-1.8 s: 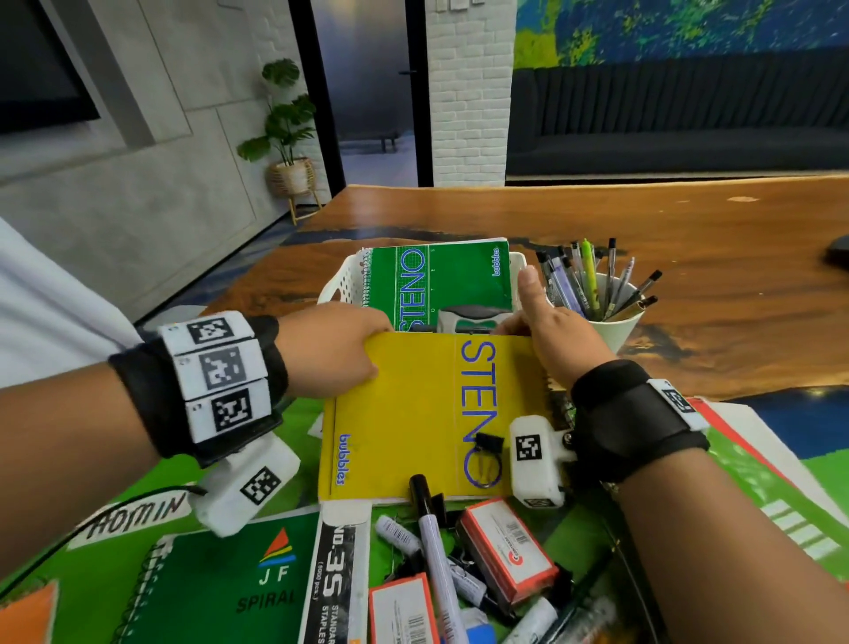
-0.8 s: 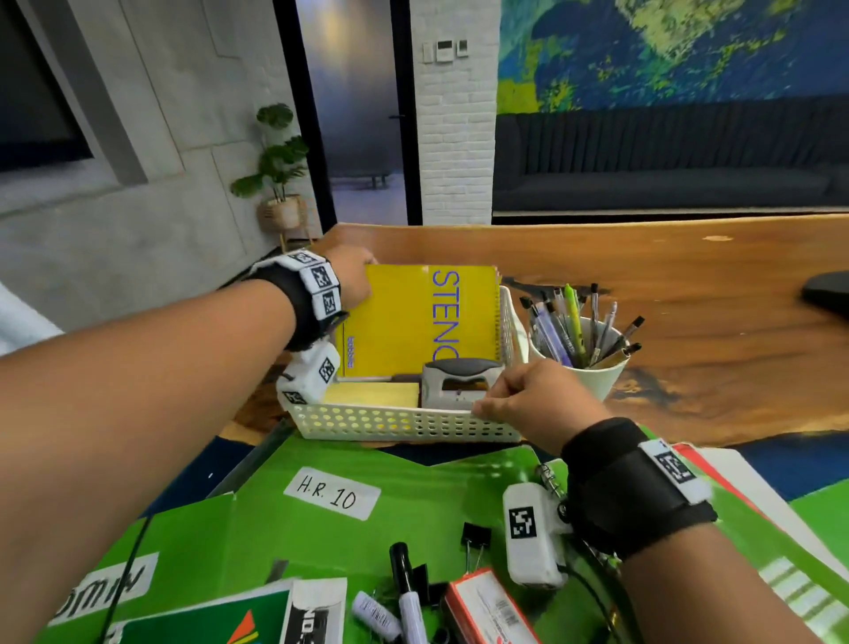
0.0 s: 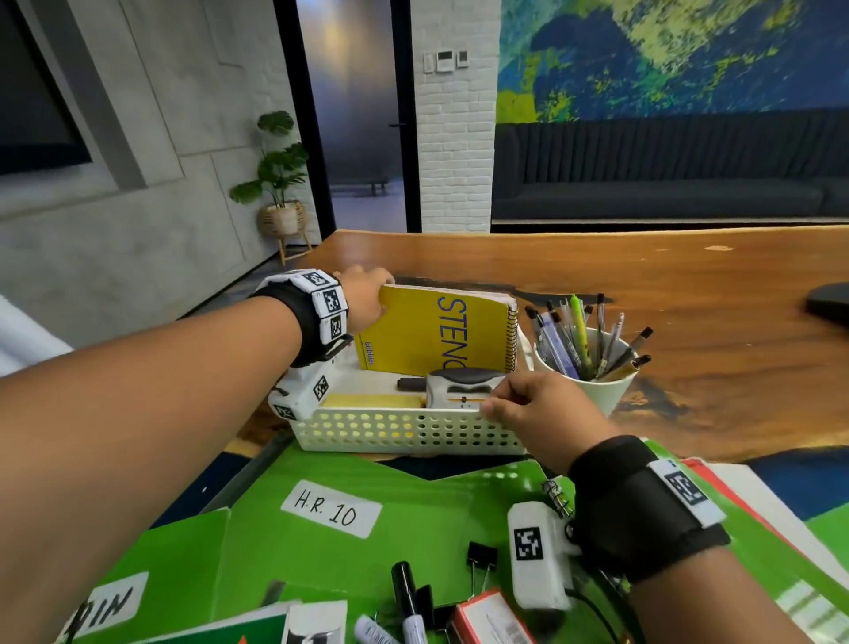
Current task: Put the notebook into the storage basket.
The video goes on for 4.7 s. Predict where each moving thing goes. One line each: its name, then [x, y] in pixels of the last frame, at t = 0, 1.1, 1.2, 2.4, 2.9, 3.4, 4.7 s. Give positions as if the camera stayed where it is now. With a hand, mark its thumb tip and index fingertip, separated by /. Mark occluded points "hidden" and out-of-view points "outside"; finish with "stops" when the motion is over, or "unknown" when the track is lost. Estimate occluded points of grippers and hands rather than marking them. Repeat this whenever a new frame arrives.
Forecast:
yellow steno notebook: [435, 332] [426, 350] [426, 350] [431, 324] [432, 313] stops
white marker with black cap: [410, 611] outside [430, 529] hidden [428, 368] stops
long No. 35 staples box: [316, 625] [316, 625] [316, 625] [316, 625] [316, 625] [316, 625] [356, 353]
left hand: [385, 306]/[386, 287] [378, 609]/[407, 595] [373, 519]/[395, 512] [373, 303]/[366, 285] [387, 306]/[376, 245] [405, 511]/[401, 480] [358, 377]/[354, 343]

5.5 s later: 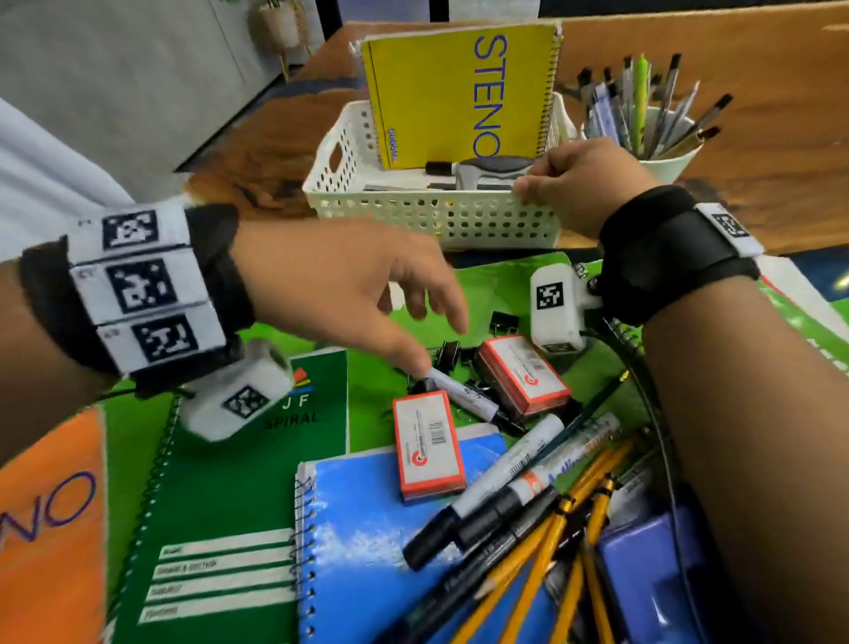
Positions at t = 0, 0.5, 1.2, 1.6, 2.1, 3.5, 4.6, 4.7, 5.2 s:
red and white paper clip box: [427, 445] [434, 387] [360, 146] [409, 167] [415, 183] stops
red and white paper clip box: [523, 376] [523, 376] [523, 376] [523, 376] [523, 376] [349, 145] [374, 189] [380, 190] [384, 188]
left hand: [438, 379]/[472, 335] [389, 415]/[442, 359] [364, 131]/[374, 138] [406, 165]/[402, 142] [391, 189]/[402, 176] [339, 161]/[339, 110] [359, 203]/[384, 166] [366, 208]/[397, 176] [388, 191]/[409, 178]

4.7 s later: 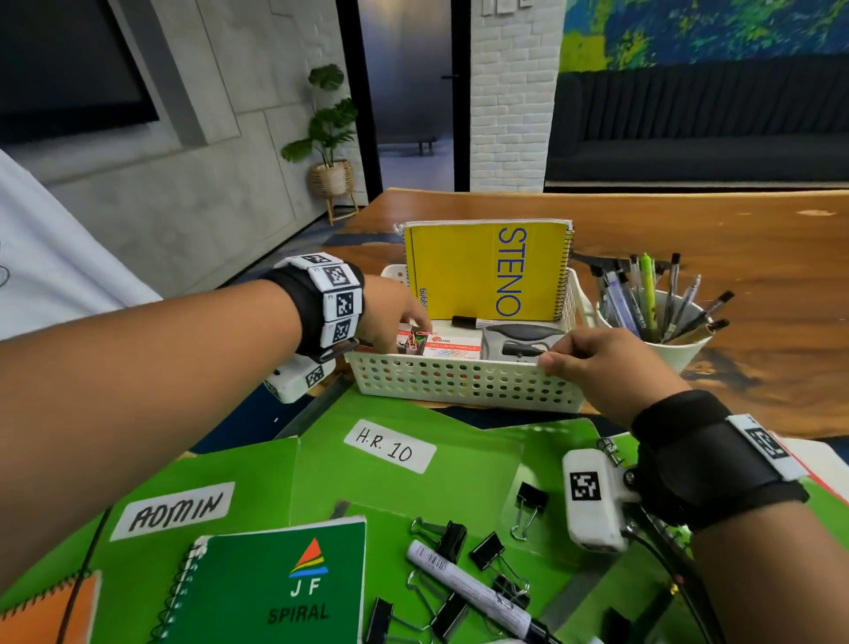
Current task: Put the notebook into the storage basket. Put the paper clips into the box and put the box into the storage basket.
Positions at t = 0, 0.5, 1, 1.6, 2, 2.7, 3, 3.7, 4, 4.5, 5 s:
red and white paper clip box: [409, 340] [413, 341] [380, 310] [411, 470] [416, 475] [335, 383] [346, 383] [356, 396] [354, 379] [333, 377] [338, 379]
left hand: [396, 362]/[426, 332] [418, 350]/[438, 337] [402, 291]/[413, 261] [389, 499]/[404, 419] [394, 505]/[413, 448] [309, 384]/[314, 354] [311, 383]/[332, 359] [325, 386]/[360, 378] [318, 375]/[348, 369] [296, 373]/[329, 362] [297, 373]/[331, 364]
right hand: [537, 355]/[551, 371] [537, 355]/[554, 374] [537, 355]/[553, 375] [431, 394]/[430, 383] [449, 440]/[439, 426] [407, 436]/[411, 422] [405, 453]/[401, 453] [369, 358]/[372, 357] [368, 371]/[366, 361] [406, 369]/[406, 367] [410, 457]/[426, 420]

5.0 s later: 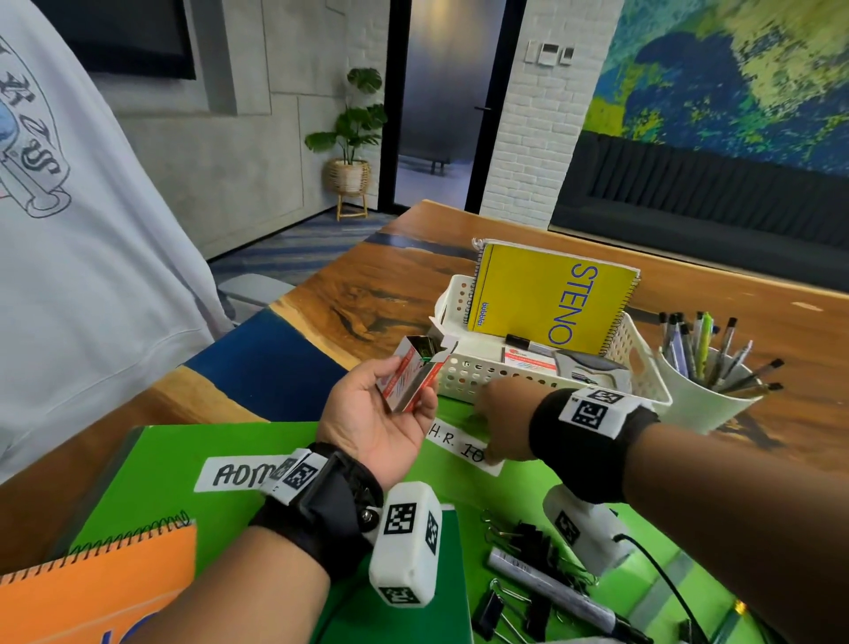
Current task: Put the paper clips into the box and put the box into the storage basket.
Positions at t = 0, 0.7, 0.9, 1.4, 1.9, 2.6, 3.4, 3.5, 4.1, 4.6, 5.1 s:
red and white paper clip box: [414, 372] [418, 375] [418, 383] [429, 389] [420, 379] [423, 379] [377, 340] [357, 327] [315, 319] [273, 336] [287, 334]
left hand: [401, 359]/[422, 357] [404, 361]/[424, 359] [411, 368]/[428, 368] [428, 371]/[444, 368] [413, 364]/[432, 364] [415, 365]/[432, 360] [362, 348]/[381, 324] [346, 337]/[362, 310] [298, 321]/[322, 297] [258, 342]/[273, 323] [270, 339]/[287, 322]
right hand: [480, 458]/[489, 426] [492, 457]/[479, 449] [499, 367]/[494, 358] [469, 362]/[455, 367] [449, 350]/[443, 349] [460, 354]/[445, 335] [473, 369]/[469, 377] [487, 436]/[491, 429] [437, 372]/[424, 373] [353, 348]/[352, 348] [355, 368]/[365, 370]

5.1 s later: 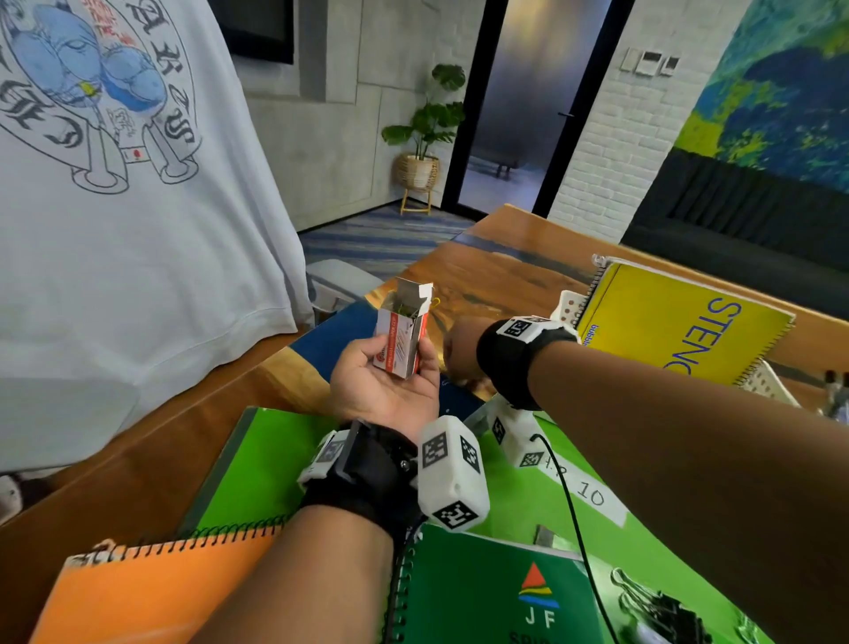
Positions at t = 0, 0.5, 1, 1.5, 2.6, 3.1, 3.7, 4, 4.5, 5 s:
red and white paper clip box: [402, 332] [448, 346] [466, 355] [450, 333] [518, 378] [505, 372] [516, 376] [512, 388] [506, 391] [513, 398]
left hand: [388, 336]/[401, 319] [434, 345]/[451, 330] [461, 349]/[473, 329] [437, 330]/[459, 315] [537, 392]/[527, 344] [515, 357]/[522, 357] [517, 366]/[520, 347] [528, 376]/[531, 352] [527, 379]/[527, 359] [541, 389]/[535, 371]
right hand: [453, 375]/[462, 379] [475, 282]/[484, 280] [505, 327]/[504, 330] [512, 427]/[476, 418] [554, 360]/[539, 347] [536, 369]/[522, 364] [546, 318]/[543, 351] [536, 367]/[549, 358] [571, 374]/[533, 371] [549, 366]/[528, 363]

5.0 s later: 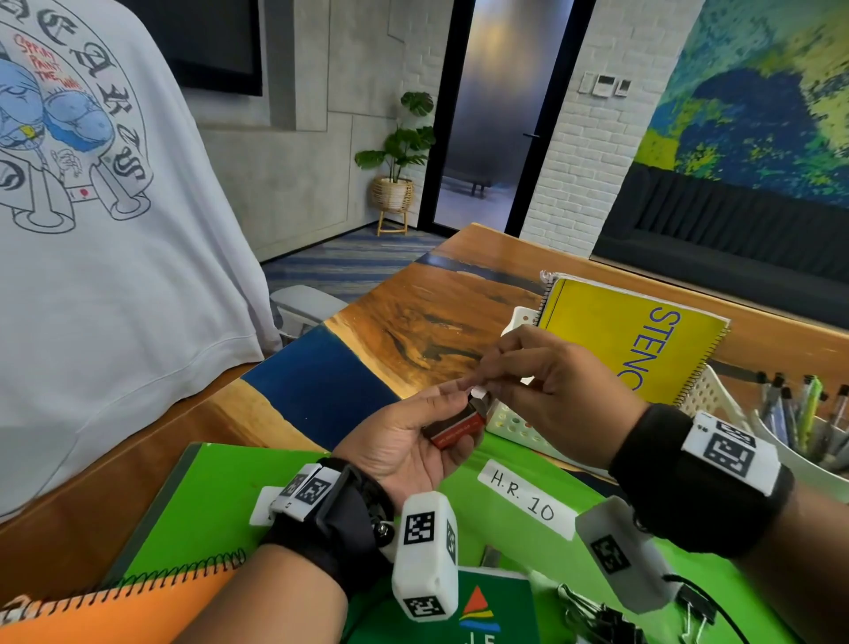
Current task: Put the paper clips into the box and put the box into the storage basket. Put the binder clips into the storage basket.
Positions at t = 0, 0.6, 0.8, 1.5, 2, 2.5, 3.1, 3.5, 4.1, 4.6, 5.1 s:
red and white paper clip box: [456, 418] [456, 419] [453, 414] [528, 381] [532, 387] stops
black binder clip: hidden hidden hidden hidden hidden [624, 638] outside [627, 577] [545, 391] hidden hidden
black binder clip: hidden hidden hidden hidden hidden hidden [692, 540] [679, 537] [688, 498] [694, 493] hidden
left hand: [474, 408]/[480, 389] [469, 398]/[485, 387] [459, 389]/[479, 378] [440, 389]/[453, 381] [441, 369]/[463, 361] [650, 557]/[645, 527] outside/[614, 609] [602, 571]/[617, 563] [534, 362]/[530, 376] [594, 354]/[598, 360] [618, 372]/[630, 366]
right hand: [487, 384]/[466, 383] [475, 394]/[476, 385] [469, 408]/[468, 387] [546, 394]/[541, 373] [567, 381]/[565, 367] outside/[600, 600] [695, 535]/[697, 511] [688, 531]/[674, 500] [700, 501]/[685, 471] [707, 498]/[710, 474] [702, 505]/[707, 503]

